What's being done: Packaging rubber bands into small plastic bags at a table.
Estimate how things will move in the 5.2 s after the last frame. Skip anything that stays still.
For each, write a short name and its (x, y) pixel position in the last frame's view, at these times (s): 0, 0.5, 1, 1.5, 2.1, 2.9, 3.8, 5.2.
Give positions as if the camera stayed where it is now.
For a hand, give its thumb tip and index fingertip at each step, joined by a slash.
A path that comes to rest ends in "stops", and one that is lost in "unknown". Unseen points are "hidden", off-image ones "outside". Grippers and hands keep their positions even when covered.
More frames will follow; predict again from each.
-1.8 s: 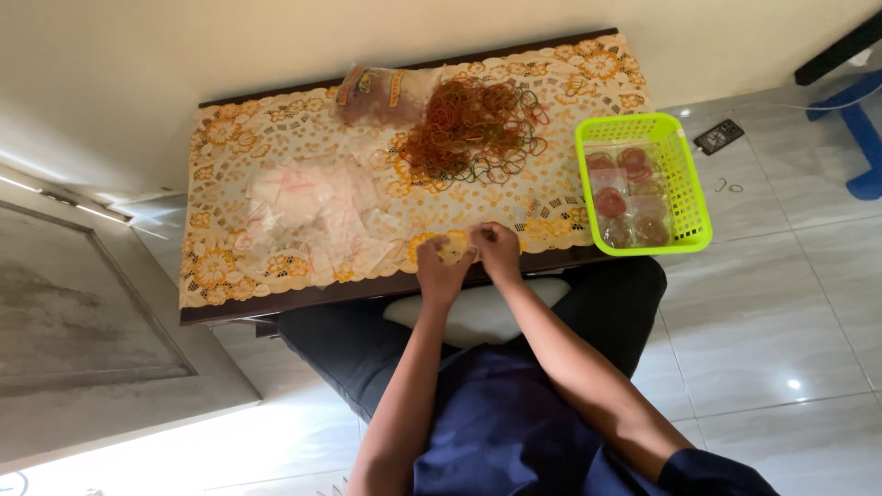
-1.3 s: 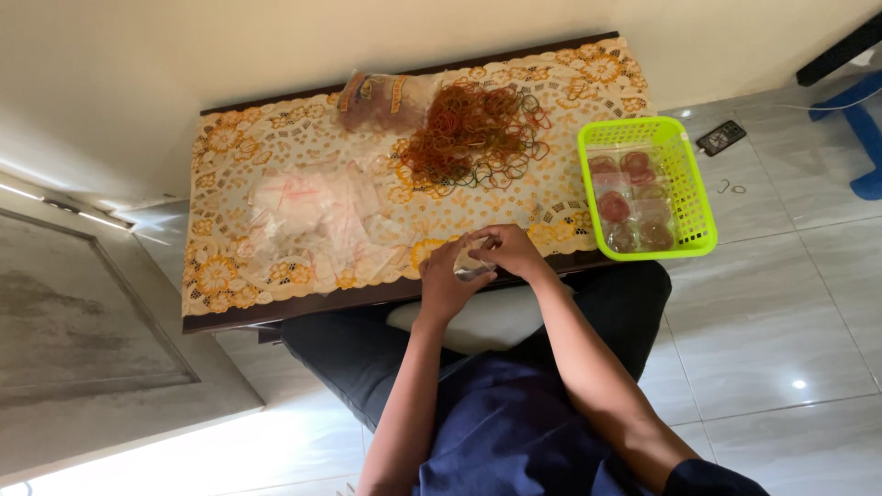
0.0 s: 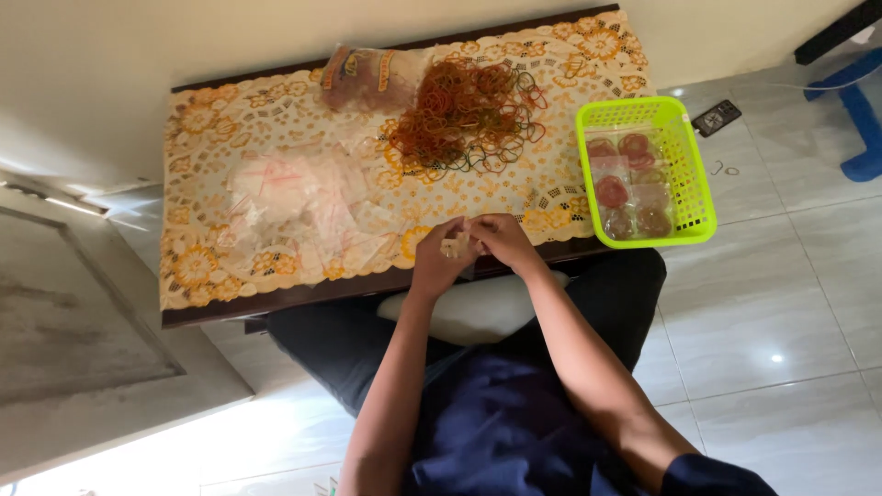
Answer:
small clear plastic bag: (459, 247) (423, 186) (418, 190) (419, 192) (419, 195) (419, 197) (434, 203) (419, 204)
left hand: (481, 251)/(462, 220) (396, 167)/(440, 159) (394, 172)/(428, 173) (395, 172)/(431, 170) (400, 168)/(431, 174) (402, 169)/(432, 177) (391, 175)/(422, 174) (392, 176)/(434, 165)
right hand: (468, 226)/(461, 228) (475, 153)/(466, 154) (403, 136)/(401, 132) (396, 145)/(396, 126) (401, 144)/(394, 120) (397, 135)/(403, 137) (430, 149)/(434, 153) (445, 120)/(447, 117)

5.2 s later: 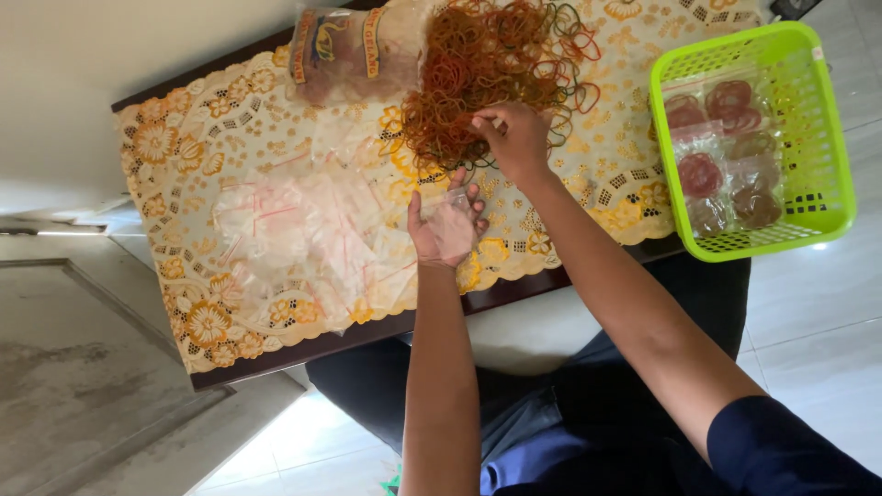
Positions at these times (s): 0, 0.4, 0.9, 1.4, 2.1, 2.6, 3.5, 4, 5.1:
small clear plastic bag: (452, 223) (451, 220) (451, 221) (453, 223) (503, 280) (514, 314) (501, 307) (502, 313) (480, 265)
small bunch of red rubber bands: (481, 124) (473, 122) (469, 115) (485, 120) (536, 254) (538, 281) (541, 289) (541, 308) (526, 241)
left hand: (412, 194)/(463, 169) (413, 192)/(463, 167) (412, 193)/(461, 167) (413, 194)/(464, 169) (476, 255)/(522, 228) (503, 288)/(539, 274) (482, 283)/(525, 259) (489, 286)/(537, 270) (452, 240)/(513, 219)
right hand: (474, 116)/(475, 109) (472, 121)/(471, 113) (465, 116)/(464, 110) (474, 125)/(477, 120) (536, 256)/(533, 245) (544, 271)/(539, 262) (565, 276)/(547, 277) (546, 300)/(548, 331) (536, 233)/(533, 247)

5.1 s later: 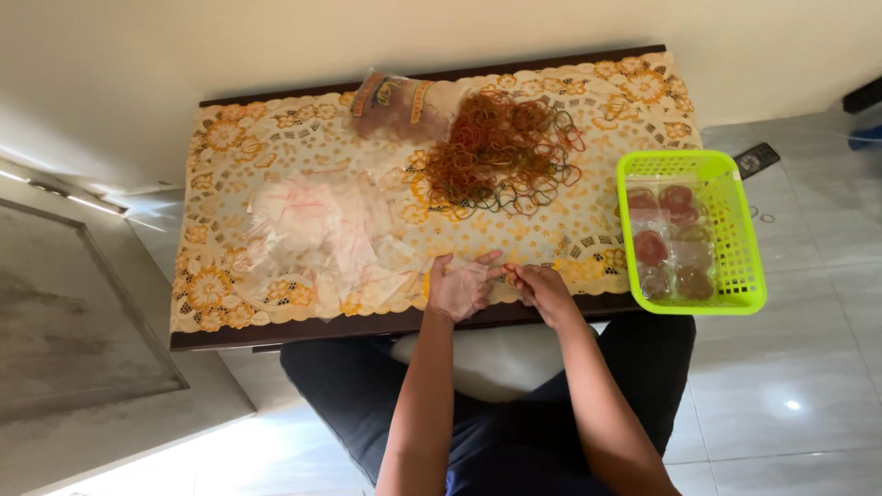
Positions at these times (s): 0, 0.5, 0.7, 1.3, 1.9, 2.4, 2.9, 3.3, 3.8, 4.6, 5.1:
small clear plastic bag: (466, 282) (465, 284) (471, 282) (470, 292) (474, 294) (477, 295) (482, 296) (483, 296) (488, 297) (485, 294) (481, 296)
small bunch of red rubber bands: (507, 271) (533, 272) (531, 245) (489, 270) (490, 268) (488, 270) (492, 270) (494, 270) (513, 259) (500, 284) (492, 283)
left hand: (447, 255)/(500, 251) (452, 251)/(505, 253) (459, 247)/(508, 259) (475, 251)/(499, 278) (482, 252)/(496, 281) (487, 254)/(497, 278) (491, 259)/(499, 279) (492, 261)/(502, 281) (484, 269)/(514, 277) (489, 273)/(504, 281) (491, 262)/(501, 287)
right hand: (516, 266)/(512, 278) (541, 266)/(536, 279) (529, 250)/(524, 246) (488, 269)/(489, 274) (497, 268)/(493, 277) (493, 274)/(488, 282) (500, 272)/(496, 282) (500, 271)/(495, 284) (520, 261)/(512, 268) (500, 286)/(499, 281) (494, 283)/(488, 281)

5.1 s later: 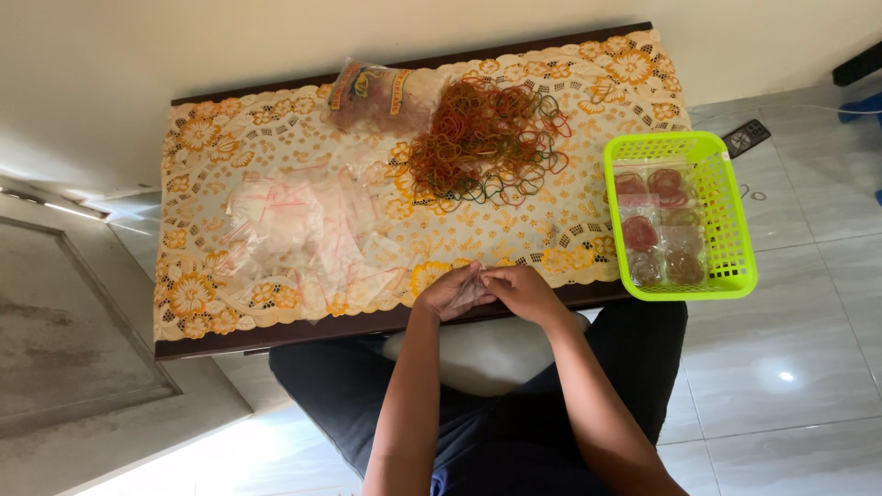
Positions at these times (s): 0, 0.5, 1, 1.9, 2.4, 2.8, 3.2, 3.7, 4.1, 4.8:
small clear plastic bag: (469, 291) (471, 287) (482, 269) (481, 274) (473, 269) (472, 270) (473, 274) (481, 273) (480, 274) (486, 270)
small bunch of red rubber bands: (480, 277) (478, 276) (497, 265) (490, 269) (482, 267) (486, 269) (482, 271) (486, 271) stops
left hand: (477, 256)/(489, 281) (470, 242)/(503, 266) (484, 269)/(483, 263) (487, 269)/(485, 265) (484, 270)/(482, 267) (487, 263)/(479, 271) (483, 265)/(479, 268) (486, 263)/(483, 273) (483, 266)/(480, 273) (476, 265)/(477, 259)
right hand: (481, 278)/(476, 275) (480, 282)/(479, 276) (496, 263)/(495, 261) (495, 267)/(491, 262) (489, 270)/(485, 263) (492, 268)/(491, 264) (488, 273)/(489, 265) (492, 265)/(493, 264) (496, 259)/(498, 257) (497, 257)/(499, 254)

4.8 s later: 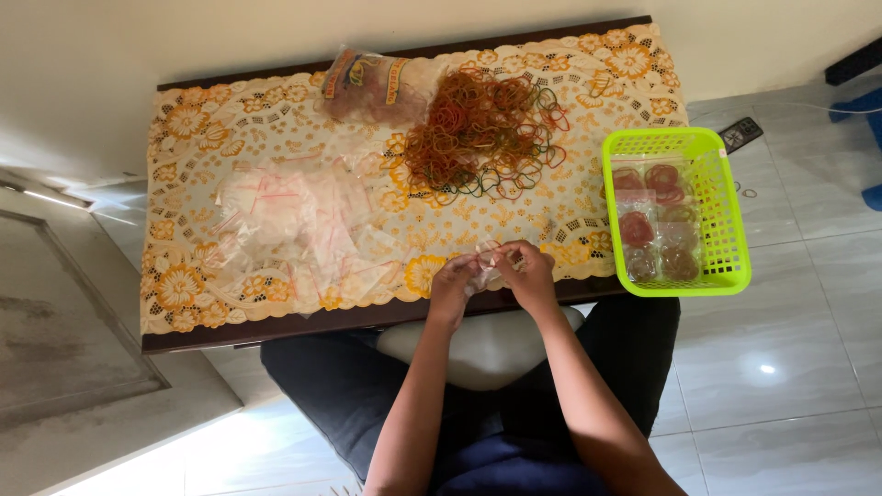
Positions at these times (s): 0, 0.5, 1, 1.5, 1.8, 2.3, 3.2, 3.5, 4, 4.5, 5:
left hand: (474, 261)/(474, 255) (477, 262)/(476, 264) (478, 264)/(474, 266) (480, 266)/(481, 261) (479, 265)/(483, 260) (483, 265)/(479, 264) (475, 262)/(472, 265) (476, 264)/(473, 265) (476, 265)/(473, 265) (482, 267)/(476, 263) (489, 271)/(485, 265)
right hand: (496, 254)/(498, 251) (492, 259)/(490, 253) (488, 261)/(485, 262) (476, 289)/(483, 278) (467, 287)/(473, 273) (490, 257)/(480, 256) (495, 257)/(491, 255) (492, 258)/(491, 259) (486, 266)/(492, 258) (471, 279)/(474, 263) (472, 288)/(473, 262)

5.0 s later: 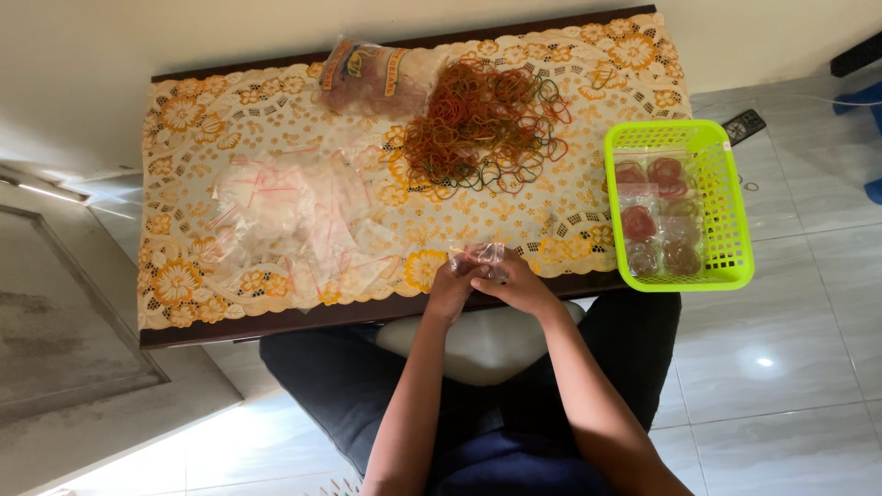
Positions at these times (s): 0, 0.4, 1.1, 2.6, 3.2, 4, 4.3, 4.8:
left hand: (489, 265)/(485, 260) (477, 256)/(474, 260) (476, 256)/(473, 259) (477, 258)/(469, 264) (472, 256)/(469, 258) (480, 260)/(478, 256) stops
right hand: (472, 282)/(473, 256) (482, 259)/(485, 250) (498, 247)/(500, 250) (503, 243)/(498, 247) (496, 246)/(494, 256) (503, 241)/(500, 251) stops

